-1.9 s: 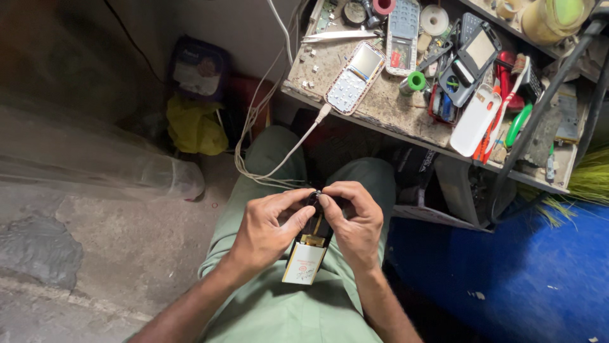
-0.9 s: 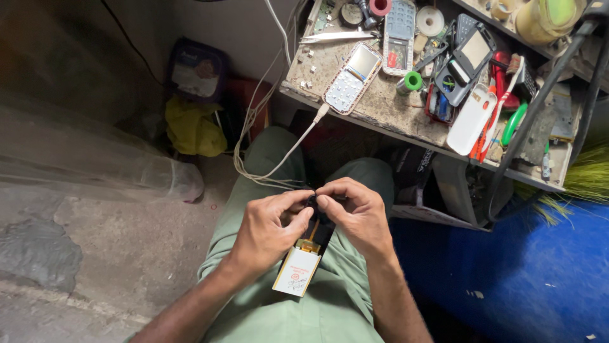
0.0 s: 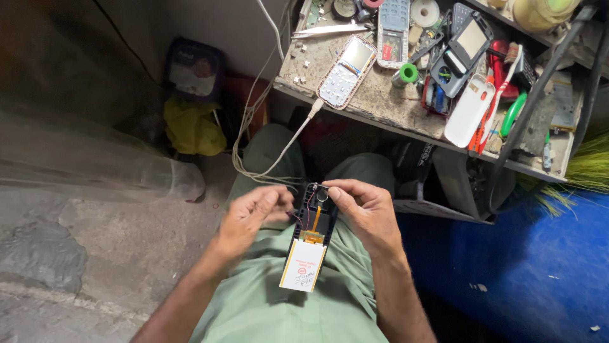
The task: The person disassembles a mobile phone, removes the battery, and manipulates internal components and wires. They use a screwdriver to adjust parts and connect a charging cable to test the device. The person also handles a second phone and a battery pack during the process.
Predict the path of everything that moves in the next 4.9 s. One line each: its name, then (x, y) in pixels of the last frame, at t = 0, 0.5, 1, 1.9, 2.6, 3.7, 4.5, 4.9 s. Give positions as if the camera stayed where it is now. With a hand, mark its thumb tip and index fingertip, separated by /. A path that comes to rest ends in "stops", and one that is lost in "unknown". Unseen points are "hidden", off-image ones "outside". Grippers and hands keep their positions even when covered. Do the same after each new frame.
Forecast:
opened black mobile phone with attached display: (311, 233) (309, 231) (307, 233) (304, 232) (305, 225) stops
left hand: (275, 190)/(293, 192) (276, 206)/(274, 190) (300, 207)/(306, 193) (299, 186)/(298, 173) (306, 201)/(312, 188) (302, 197)/(309, 185) (297, 211)/(308, 194) (299, 213)/(307, 192)
right hand: (332, 192)/(324, 185) (331, 191)/(324, 185) (331, 194)/(322, 188) (333, 195)/(324, 188) (331, 194)/(333, 173) (323, 191)/(315, 182) (319, 189)/(313, 183) (320, 189)/(313, 176)

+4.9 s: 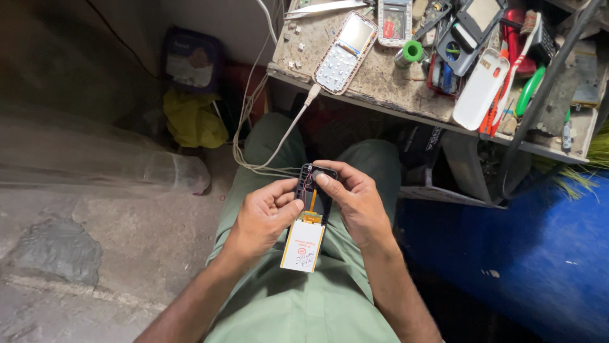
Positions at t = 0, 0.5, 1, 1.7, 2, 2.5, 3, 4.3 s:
left hand: (301, 203)/(310, 182) (300, 205)/(303, 179) (296, 199)/(304, 177) (293, 199)/(303, 180) (295, 198)/(303, 180) (295, 198)/(302, 182) (295, 199)/(302, 181) (292, 193)/(296, 177)
right hand: (322, 178)/(315, 165) (306, 200)/(323, 157) (309, 195)/(320, 156) (303, 201)/(323, 155) (304, 200)/(322, 156) (301, 203)/(319, 157) (299, 207)/(321, 156) (299, 210)/(317, 159)

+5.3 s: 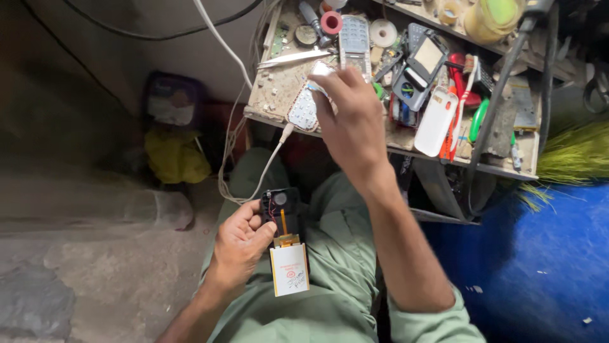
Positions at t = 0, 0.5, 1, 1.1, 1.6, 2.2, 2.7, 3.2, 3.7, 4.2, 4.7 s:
metal tweezers: (293, 58) (325, 64) (365, 71) (370, 82) (298, 225) (288, 234) (289, 233) (292, 234) (291, 236) (306, 209) (302, 203)
left hand: (274, 224)/(279, 204) (267, 225)/(269, 196) (268, 224)/(269, 196) (269, 225)/(269, 195) (269, 224)/(265, 192) (271, 226)/(265, 195) (268, 225)/(263, 195) (274, 228)/(263, 194) (270, 227)/(268, 197) (273, 231)/(270, 205) (274, 237)/(276, 209)
right hand: (319, 95)/(315, 79) (286, 51)/(289, 46) (358, 19)/(353, 32) (361, 23)/(353, 30) (302, 242)/(303, 222) (287, 241)/(286, 228) (287, 240)/(288, 225) (287, 242)/(287, 227) (288, 244)/(290, 226) (272, 224)/(287, 200) (278, 225)/(277, 210)

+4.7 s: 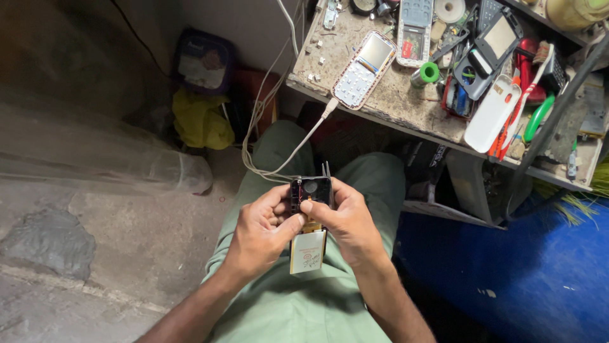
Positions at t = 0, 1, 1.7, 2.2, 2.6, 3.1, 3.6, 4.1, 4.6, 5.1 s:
opened black mobile phone with attached display: (310, 223) (297, 222) (285, 217) (281, 215) (285, 219) (307, 216) (306, 217) (308, 216) stops
metal tweezers: (328, 184) (338, 184) (409, 98) (409, 105) stops
black phone frame with beige pad: (499, 40) (499, 40) (499, 40) (499, 40) (488, 41) (480, 49) (488, 45) (459, 132) (316, 192) (314, 190)
left hand: (301, 217)/(305, 188) (288, 213)/(293, 186) (274, 207)/(276, 182) (268, 205)/(273, 181) (276, 208)/(280, 184) (300, 203)/(307, 179) (298, 205)/(304, 182) (300, 206)/(308, 186) (293, 197)/(309, 184) (294, 199)/(310, 186)
right hand: (306, 204)/(305, 189) (323, 196)/(323, 172) (453, 91)/(465, 84) (545, 59)/(548, 54) (470, 63)/(514, 15) (487, 54)/(511, 19) (483, 54)/(503, 24) (474, 137)/(479, 94) (327, 184)/(320, 165) (324, 182)/(323, 165)

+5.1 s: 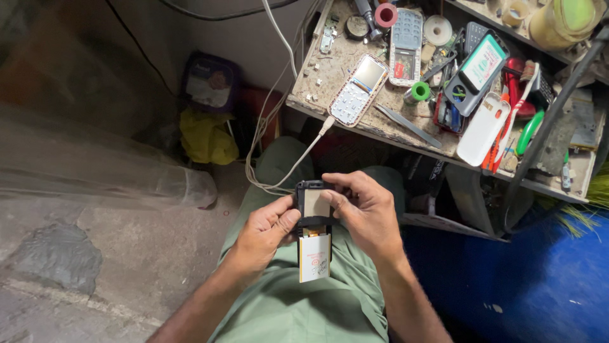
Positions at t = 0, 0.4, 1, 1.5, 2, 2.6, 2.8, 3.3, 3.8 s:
opened black mobile phone with attached display: (314, 230) (311, 229) (313, 231) (320, 230) (347, 231) (354, 251) (348, 238) (349, 232) (352, 231)
black phone frame with beige pad: (316, 204) (311, 204) (319, 207) (330, 203) (363, 206) (376, 233) (368, 215) (366, 207) (368, 206)
left hand: (296, 213)/(313, 200) (300, 218)/(310, 197) (310, 200)/(310, 201) (317, 212)/(321, 201) (341, 220)/(344, 220) (354, 232)/(351, 235) (349, 219)/(348, 225) (351, 216)/(354, 212) (349, 223)/(354, 211)
right hand: (325, 196)/(325, 180) (319, 196)/(329, 178) (330, 203)/(321, 195) (337, 215)/(329, 206) (361, 225)/(355, 208) (363, 227)/(363, 226) (372, 232)/(361, 222) (364, 226)/(357, 220) (381, 222)/(371, 207)

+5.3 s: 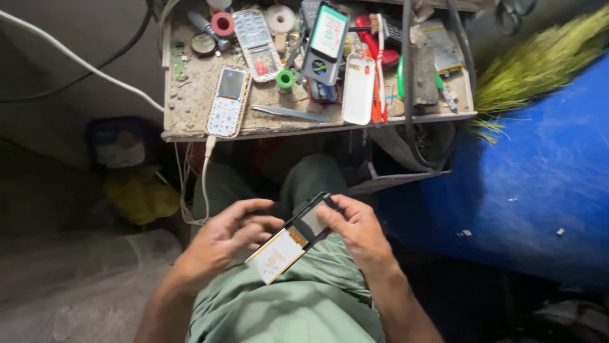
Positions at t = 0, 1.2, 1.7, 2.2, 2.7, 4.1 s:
opened black mobile phone with attached display: (296, 235) (292, 239) (292, 239) (290, 226) (224, 245) (213, 216)
black phone frame with beige pad: (317, 218) (305, 211) (315, 209) hidden hidden hidden
green and white phone battery: (328, 31) (328, 31) (328, 31) (328, 31) (328, 31) (320, 46)
left hand: (259, 231)/(270, 210) (284, 242)/(284, 223) (282, 240)/(284, 222) (286, 249)/(275, 194) (216, 238)/(244, 201) (176, 192)/(230, 163)
right hand: (321, 211)/(313, 211) (329, 208)/(307, 218) (315, 231)/(305, 218) (301, 227)/(292, 207) (409, 102)/(413, 70) (344, 33)/(350, 20)

